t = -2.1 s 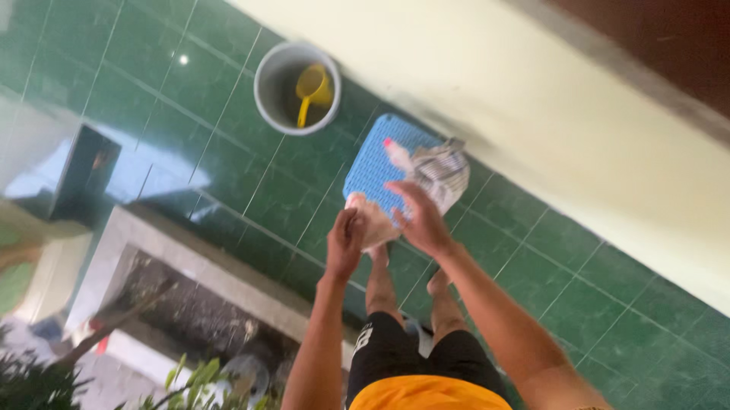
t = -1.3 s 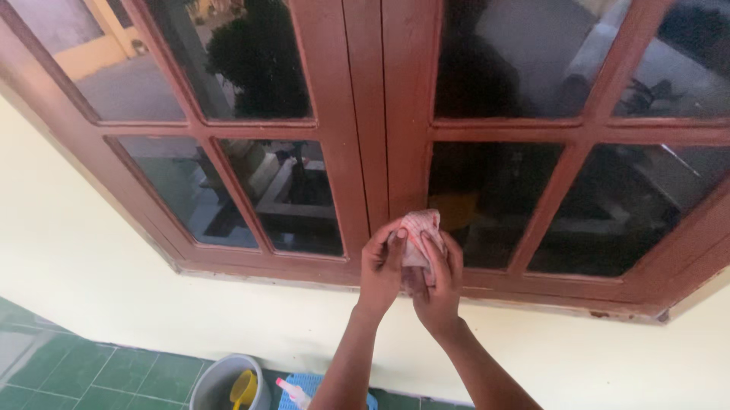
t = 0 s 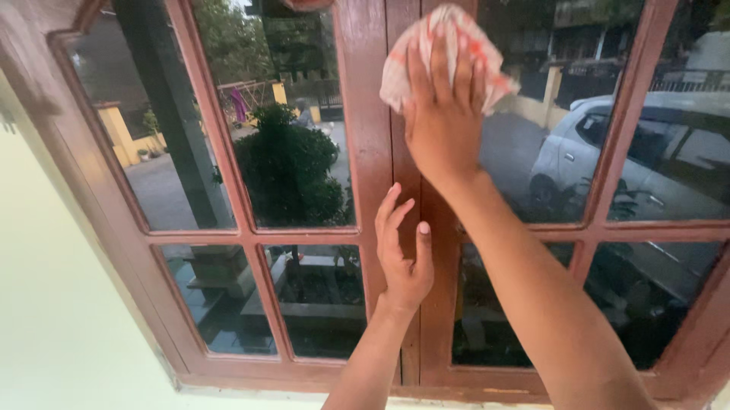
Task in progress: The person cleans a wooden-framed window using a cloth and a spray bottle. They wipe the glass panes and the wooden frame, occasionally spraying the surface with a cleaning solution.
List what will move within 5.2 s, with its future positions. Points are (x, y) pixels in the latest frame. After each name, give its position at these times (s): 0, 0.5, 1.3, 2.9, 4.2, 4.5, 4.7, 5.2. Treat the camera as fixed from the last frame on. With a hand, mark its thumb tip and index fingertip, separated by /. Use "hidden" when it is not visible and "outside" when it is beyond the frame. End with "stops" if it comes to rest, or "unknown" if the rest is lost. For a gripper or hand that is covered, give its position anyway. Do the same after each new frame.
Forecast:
white cloth with orange stripes: (445, 63) (445, 13) (441, 149) outside outside outside outside outside
left hand: (422, 223)/(412, 202) (422, 206)/(406, 186) (413, 215)/(389, 177) (470, 94)/(444, 64) (488, 57)/(453, 30) (538, 20)/outside outside outside
right hand: (411, 105)/(417, 50) (411, 48)/outside (416, 180)/(419, 133) outside outside outside outside outside

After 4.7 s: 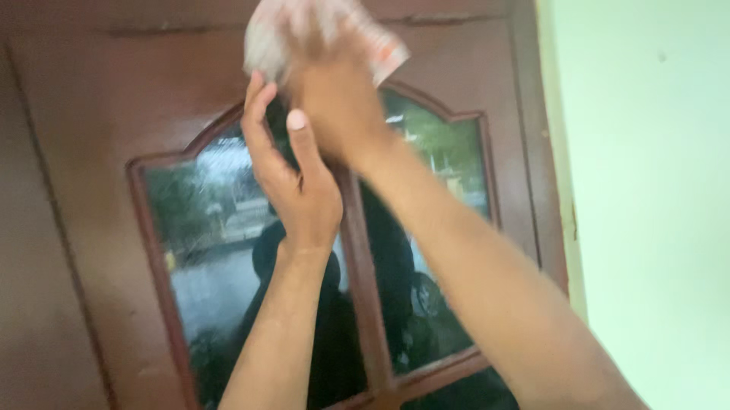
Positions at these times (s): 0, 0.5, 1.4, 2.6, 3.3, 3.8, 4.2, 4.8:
white cloth with orange stripes: (319, 36) (384, 55) (424, 95) hidden (448, 99) (466, 153) (469, 178) (471, 203)
left hand: (300, 120)/(274, 95) (374, 137)/(337, 100) (389, 156)/(343, 121) (395, 182)/(374, 148) (400, 200)/(386, 167) (402, 200)/(385, 168) (404, 198)/(389, 167) (413, 201)/(394, 170)
right hand: (305, 82)/(315, 66) (359, 74)/(362, 33) (421, 81)/(417, 87) unknown

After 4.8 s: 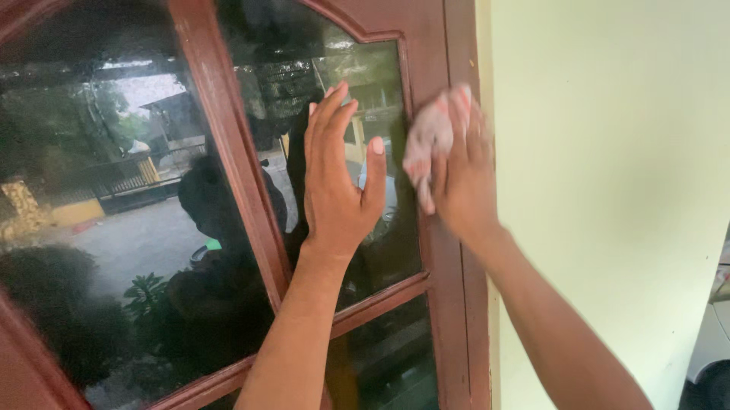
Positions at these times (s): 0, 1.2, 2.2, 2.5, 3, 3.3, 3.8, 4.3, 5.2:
white cloth with orange stripes: (438, 139) (444, 137) (452, 86) (456, 112) (455, 119) (454, 56) (460, 59) (461, 70) hidden
left hand: (376, 137)/(353, 99) (373, 145)/(352, 108) (369, 143)/(353, 112) (367, 144)/(351, 116) (367, 146)/(352, 117) (365, 147)/(350, 119) (358, 148)/(345, 119) (357, 151)/(343, 122) (362, 151)/(351, 125)
right hand: (437, 138)/(455, 86) (446, 136)/(461, 81) (465, 82)/(476, 48) (465, 98)/(471, 90) (469, 101)/(470, 85) (469, 75)/(469, 69) (474, 77)/(476, 61) (460, 66)/(464, 78) unknown

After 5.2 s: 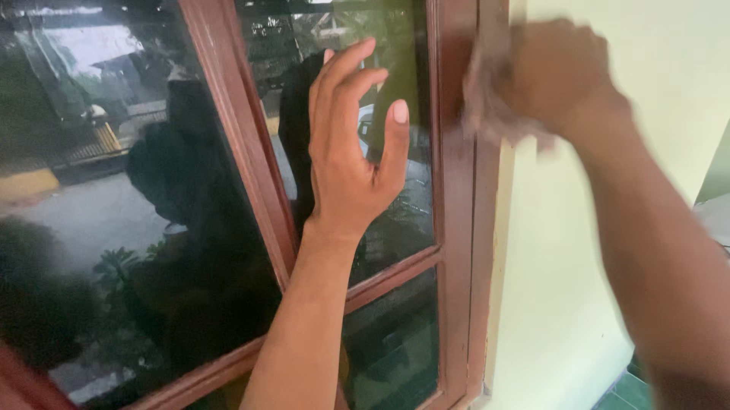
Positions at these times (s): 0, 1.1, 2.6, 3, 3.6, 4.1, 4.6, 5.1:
white cloth with orange stripes: hidden (466, 41) (488, 138) (508, 144) (480, 201) (464, 225) (460, 276) (464, 377)
left hand: (397, 102)/(383, 70) (388, 103)/(377, 75) (416, 252)/(399, 224) (447, 304)/(434, 277) (434, 342)/(422, 319) (428, 384)/(415, 366) (416, 402)/(402, 387) outside

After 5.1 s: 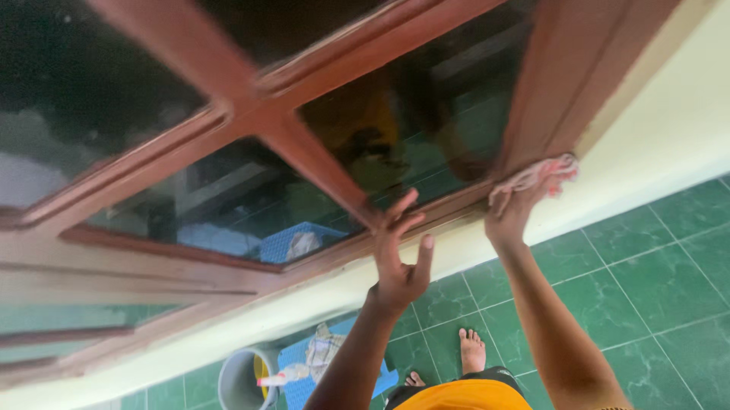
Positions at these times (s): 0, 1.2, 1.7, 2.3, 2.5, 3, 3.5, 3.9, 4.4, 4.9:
white cloth with orange stripes: (533, 180) (313, 273) (251, 292) (163, 292) (80, 268) (41, 296) (290, 293) (330, 242) (321, 246) (538, 125)
left hand: (429, 235)/(418, 216) (248, 335)/(240, 324) (213, 368)/(198, 362) (192, 379)/(173, 375) (191, 390)/(171, 384) (179, 391)/(162, 383) (199, 366)/(183, 357) (223, 354)/(210, 340) (245, 355)/(228, 342) (241, 369)/(216, 357)
right hand: (508, 186)/(552, 164) (296, 283)/(297, 274) (242, 307)/(223, 299) (159, 319)/(124, 305) (96, 293)/(40, 276) (89, 305)/(27, 280) (262, 292)/(288, 254) (309, 265)/(330, 230) (302, 269)/(312, 235) (384, 166)/(473, 54)

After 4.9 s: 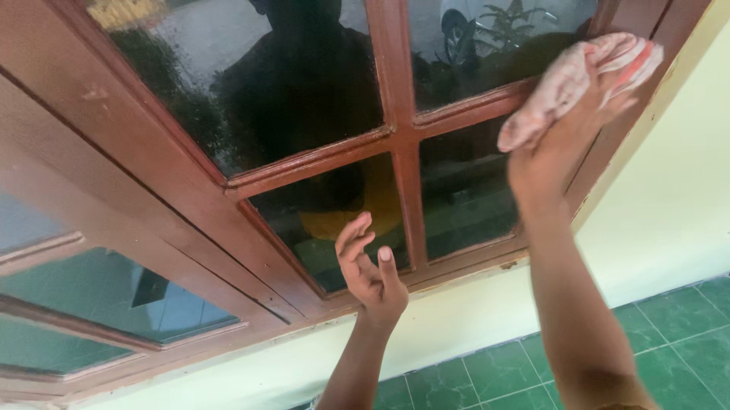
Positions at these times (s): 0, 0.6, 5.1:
white cloth with orange stripes: (579, 85) (415, 159) outside
left hand: (385, 247)/(372, 235) (362, 248)/(348, 234) (445, 46)/outside
right hand: (508, 110)/(555, 63) (420, 173)/(447, 124) (517, 4)/outside

